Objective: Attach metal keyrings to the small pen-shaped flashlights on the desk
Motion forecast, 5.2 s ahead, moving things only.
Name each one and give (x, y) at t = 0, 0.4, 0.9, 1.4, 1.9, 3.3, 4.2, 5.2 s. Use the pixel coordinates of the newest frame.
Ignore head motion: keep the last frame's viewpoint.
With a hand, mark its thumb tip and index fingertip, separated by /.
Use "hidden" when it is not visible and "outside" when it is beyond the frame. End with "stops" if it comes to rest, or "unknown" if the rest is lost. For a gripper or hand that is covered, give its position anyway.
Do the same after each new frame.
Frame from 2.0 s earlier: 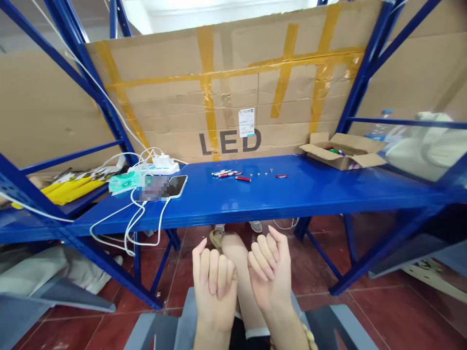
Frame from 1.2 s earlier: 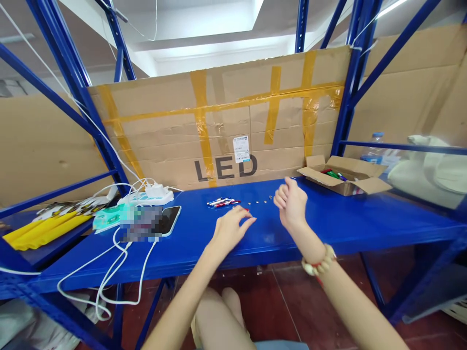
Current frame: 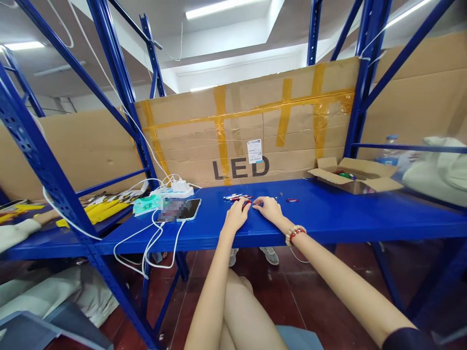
red pen-shaped flashlight: (246, 204) (244, 202) (244, 203) (244, 204) (242, 203) (236, 200) (227, 200) (239, 201)
left hand: (249, 204)/(251, 202) (247, 203)/(250, 203) (247, 203)/(251, 203) (247, 203)/(249, 203) (247, 204)/(248, 205) (235, 205)/(239, 198) (226, 197)/(226, 200) (242, 201)/(242, 200)
right hand: (254, 206)/(253, 204) (250, 198)/(249, 197) (249, 201)/(248, 201) (252, 194)/(250, 200) (265, 200)/(261, 196) (248, 208)/(245, 206) (238, 201)/(242, 204) (247, 194)/(244, 196)

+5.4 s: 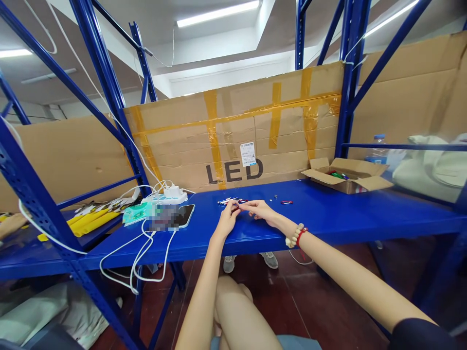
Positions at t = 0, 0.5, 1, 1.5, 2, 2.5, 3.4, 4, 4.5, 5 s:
left hand: (239, 209)/(240, 206) (240, 209)/(241, 205) (240, 209)/(240, 205) (242, 210)/(240, 208) (246, 213)/(242, 212) (247, 217)/(244, 213) (249, 215)/(247, 213) (248, 213)/(246, 213) (250, 214)/(248, 213) (243, 208)/(242, 208)
right hand: (239, 206)/(239, 208) (243, 200)/(242, 203) (248, 198)/(247, 199) (261, 205)/(259, 206) (257, 209)/(254, 209) (258, 209)/(260, 211) (251, 209)/(248, 210) (250, 211)/(247, 212) (248, 212)/(247, 214) (257, 207)/(257, 201)

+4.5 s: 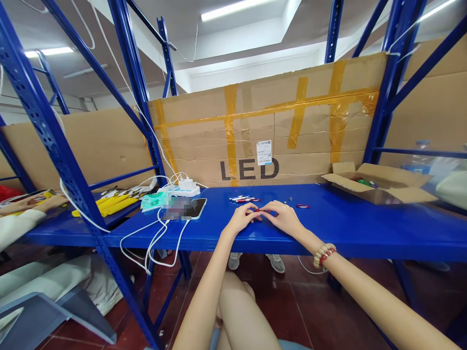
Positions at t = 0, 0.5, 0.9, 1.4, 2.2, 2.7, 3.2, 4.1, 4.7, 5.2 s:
tiny silver flashlight part: (285, 202) (279, 203) (274, 204) (269, 205) (267, 209) (265, 211) (263, 210) (264, 211) (260, 206) (258, 207)
left hand: (262, 213)/(260, 212) (256, 206)/(254, 206) (256, 207)/(254, 208) (254, 205)/(254, 208) (250, 201)/(252, 208) (250, 202)/(254, 208) (249, 202)/(253, 207) (251, 203)/(254, 207) (260, 212)/(258, 210) (258, 210)/(258, 210)
right hand: (261, 211)/(260, 213) (270, 207)/(271, 201) (271, 206)/(276, 207) (273, 204)/(271, 204) (268, 209)/(269, 209) (267, 211)/(267, 211) (264, 210)/(264, 212) (265, 210)/(265, 212) (262, 206)/(260, 207) (260, 209)/(257, 211)

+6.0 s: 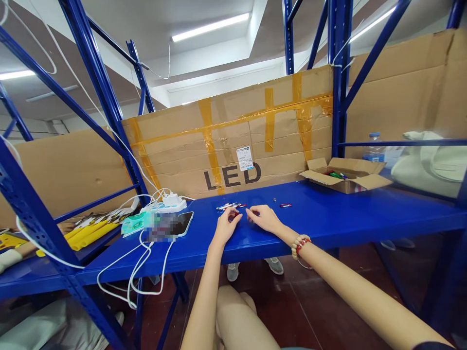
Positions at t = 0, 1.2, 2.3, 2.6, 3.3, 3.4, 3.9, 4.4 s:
right hand: (246, 209)/(250, 220) (246, 209)/(261, 215) (262, 216)/(265, 212) (263, 217)/(264, 211) (256, 218)/(262, 212) (252, 221)/(261, 214) (251, 226)/(261, 216) (255, 217)/(261, 214)

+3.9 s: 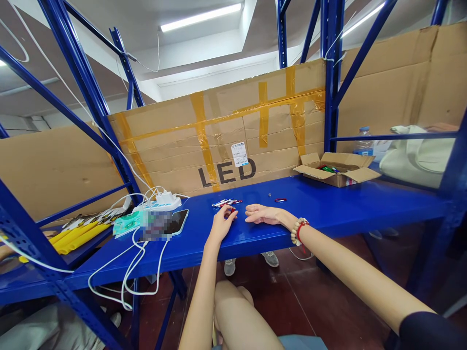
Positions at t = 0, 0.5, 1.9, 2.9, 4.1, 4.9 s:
right hand: (247, 222)/(256, 211) (251, 213)/(256, 210) (242, 220)/(248, 214) (242, 220)/(249, 214) (242, 215)/(249, 211) (268, 201)/(268, 190)

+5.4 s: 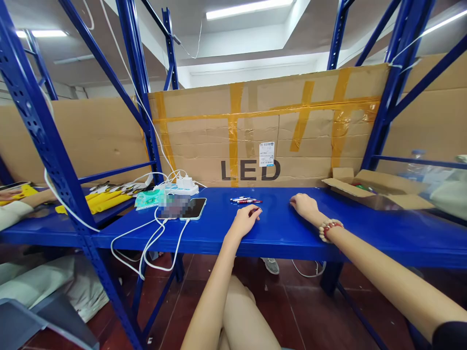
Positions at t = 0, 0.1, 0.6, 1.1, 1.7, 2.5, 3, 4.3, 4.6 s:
red pen-shaped flashlight: (254, 211) (254, 210) (258, 211) (263, 213) (266, 215) (255, 204) (252, 205) (271, 191) (271, 191)
metal keyring cap: hidden hidden (268, 210) (269, 213) (272, 215) (263, 202) (258, 202) (273, 192) (275, 192)
left hand: (261, 209)/(263, 211) (260, 209)/(263, 211) (264, 214)/(265, 212) (267, 215)/(271, 216) (270, 217)/(272, 217) (259, 204)/(263, 203) (253, 207)/(258, 208) (272, 192)/(276, 188) (273, 193)/(275, 190)
right hand: (293, 202)/(291, 205) (294, 203)/(291, 204) (270, 210)/(268, 209) (271, 213)/(268, 214) (273, 215)/(272, 219) (290, 203)/(288, 201) (262, 206)/(258, 200) (273, 189)/(274, 195) (274, 190)/(277, 194)

